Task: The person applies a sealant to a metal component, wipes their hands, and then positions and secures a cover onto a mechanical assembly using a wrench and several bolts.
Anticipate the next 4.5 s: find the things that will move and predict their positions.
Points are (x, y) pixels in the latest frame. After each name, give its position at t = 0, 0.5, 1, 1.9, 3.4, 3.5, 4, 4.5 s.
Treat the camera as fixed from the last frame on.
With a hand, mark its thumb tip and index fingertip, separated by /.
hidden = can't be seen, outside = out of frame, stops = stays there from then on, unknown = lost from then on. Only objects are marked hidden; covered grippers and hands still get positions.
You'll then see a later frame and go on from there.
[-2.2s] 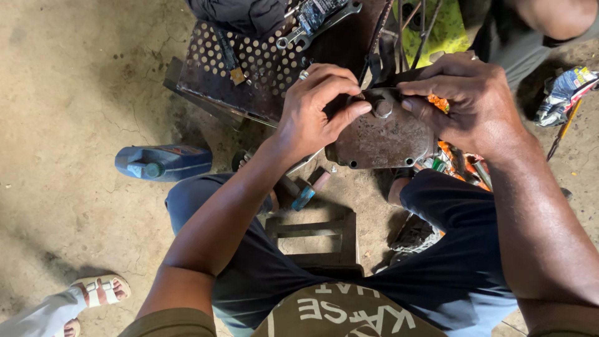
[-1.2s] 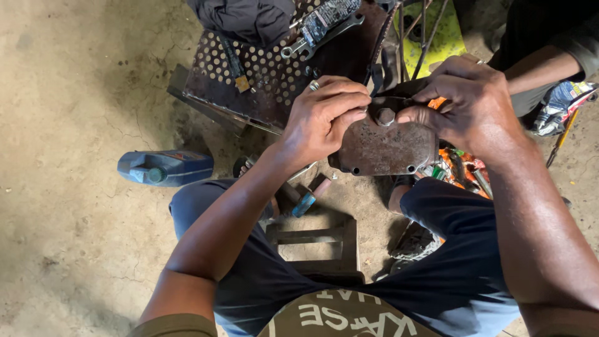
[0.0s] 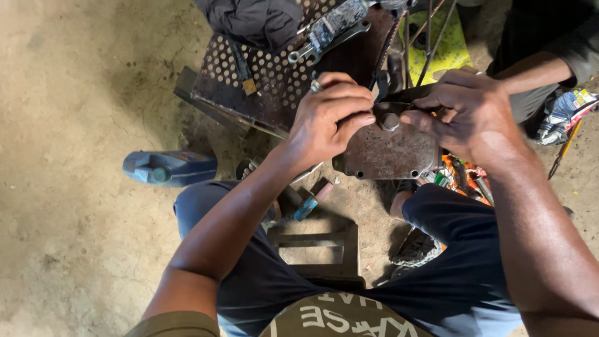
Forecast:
small steel bolt: hidden hidden hidden hidden (373, 137) (366, 132) (329, 104) (331, 114)
small steel bolt: hidden hidden hidden hidden (389, 138) (407, 150) (403, 167) (401, 166)
left hand: (371, 120)/(368, 107) (370, 123)/(364, 106) (370, 118)/(369, 102) (375, 123)/(373, 110) (376, 147)/(377, 123) (364, 131)/(363, 112) (340, 111)/(331, 91) (342, 120)/(335, 107)
right hand: (410, 119)/(417, 103) (408, 118)/(417, 100) (411, 118)/(415, 102) (409, 119)/(418, 107) (400, 147)/(400, 132) (413, 154)/(412, 144) (412, 176)/(412, 165) (406, 173)/(410, 160)

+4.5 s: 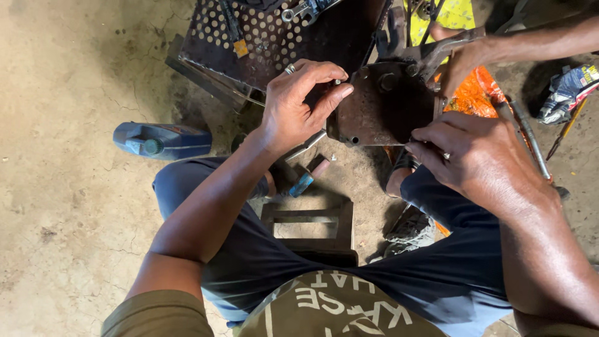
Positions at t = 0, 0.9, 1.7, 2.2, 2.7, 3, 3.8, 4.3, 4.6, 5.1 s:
small steel bolt: (337, 82) (344, 113) (362, 142) (365, 143) (367, 142) (368, 143) (369, 143) (368, 145) (370, 145) (363, 142)
small steel bolt: (411, 141) (419, 137) (421, 139) (423, 140) (429, 139) (431, 140) (428, 142) (430, 142) (428, 140) hidden
left hand: (348, 90)/(341, 74) (353, 123)/(351, 106) (364, 150)/(363, 137) (367, 149)/(369, 135) (359, 144)/(375, 134) (367, 148)/(381, 135) (375, 154)/(371, 138) (374, 154)/(372, 138) (374, 159)/(376, 138) (365, 154)/(363, 98)
right hand: (416, 149)/(421, 134) (424, 154)/(422, 128) (424, 151)/(418, 131) (420, 149)/(427, 129) (422, 152)/(431, 128) (428, 154)/(427, 129) (425, 154)/(427, 132) (426, 154)/(426, 133) (426, 157)/(422, 128) (377, 157)/(363, 135)

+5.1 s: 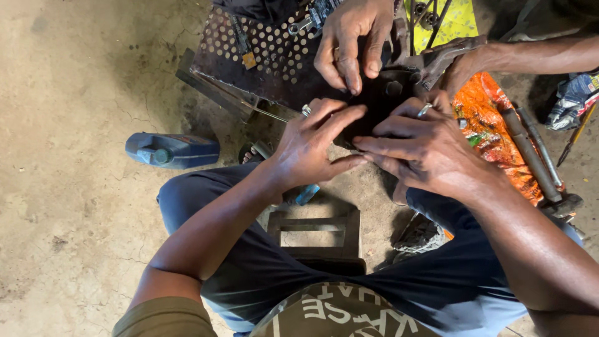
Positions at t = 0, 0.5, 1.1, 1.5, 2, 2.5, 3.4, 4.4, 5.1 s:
small steel bolt: (361, 151) (365, 142) (368, 140) (363, 136) (365, 147) stops
left hand: (364, 162)/(360, 109) (363, 161)/(347, 94) (361, 164)/(355, 112) (368, 146)/(356, 134) (372, 159)/(365, 135) (369, 156)/(373, 137) (370, 155)/(372, 142) (373, 160)/(368, 141) (368, 157)/(360, 144)
right hand: (375, 165)/(361, 145) (367, 161)/(371, 131) (371, 155)/(379, 128) (465, 69)/(472, 67) (475, 53)/(474, 43) (482, 53)/(488, 38) (471, 55)/(481, 37) (464, 56)/(475, 42) (463, 54)/(475, 40)

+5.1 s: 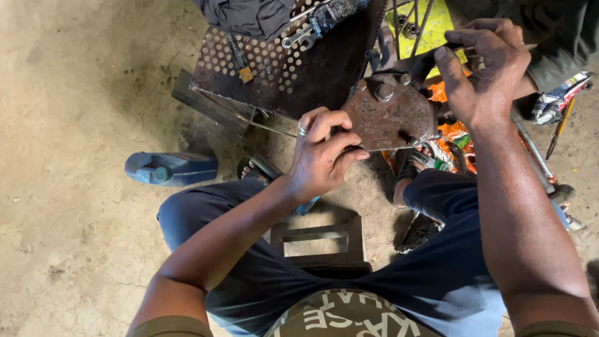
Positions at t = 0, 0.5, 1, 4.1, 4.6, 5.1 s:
left hand: (363, 157)/(354, 145) (363, 154)/(367, 142) (368, 161)/(358, 148) outside outside outside
right hand: (444, 58)/(453, 45) (446, 57)/(455, 44) outside unknown

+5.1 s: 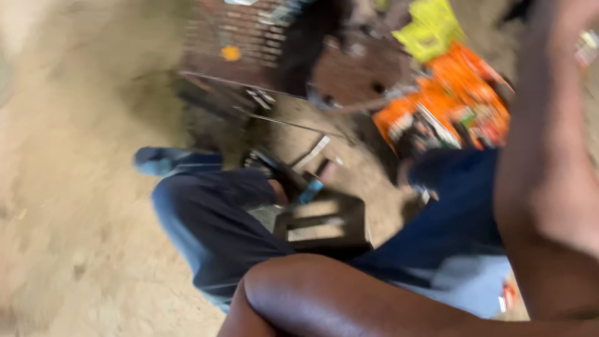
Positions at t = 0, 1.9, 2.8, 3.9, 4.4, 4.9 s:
dark cloth rag: hidden hidden (325, 55) (269, 0) stops
left hand: (489, 317)/(497, 277) (420, 312)/(425, 266) (291, 59)/(293, 8) (347, 52)/(335, 38) (343, 50)/(350, 39) (348, 49)/(350, 40)
right hand: outside outside/(559, 3) (378, 48)/(388, 36) (381, 52)/(387, 31) stops

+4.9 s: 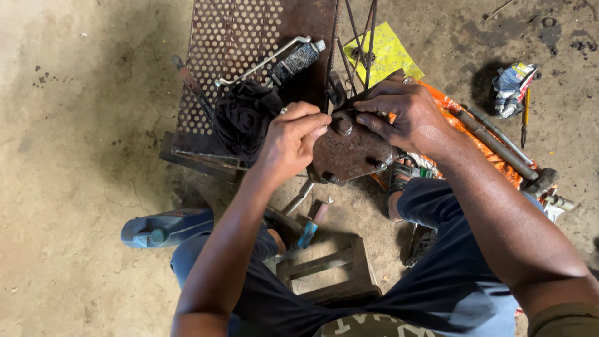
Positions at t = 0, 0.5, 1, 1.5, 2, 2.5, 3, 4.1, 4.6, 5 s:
small steel bolt: (325, 124) (326, 125) (324, 128) (323, 127) (324, 123) (326, 124) (324, 124) (329, 123) (322, 113) (324, 107)
small steel bolt: (376, 163) (376, 163) (376, 163) (376, 163) (376, 163) (376, 163) (376, 163) (386, 160) (377, 150) (379, 145)
left hand: (327, 127)/(326, 118) (325, 129)/(325, 119) (331, 132)/(322, 123) (328, 131)/(319, 124) (324, 127)/(317, 117) (322, 134)/(314, 119) (328, 129)/(321, 114) (339, 136)/(330, 114) (329, 130)/(319, 105) (321, 130)/(310, 105)
right hand: (361, 122)/(358, 106) (362, 122)/(358, 107) (363, 125)/(358, 110) (361, 125)/(357, 110) (361, 121)/(363, 107) (365, 118)/(364, 106) (361, 120)/(363, 105) (390, 174)/(382, 157) (377, 158)/(383, 145) (380, 159)/(382, 140)

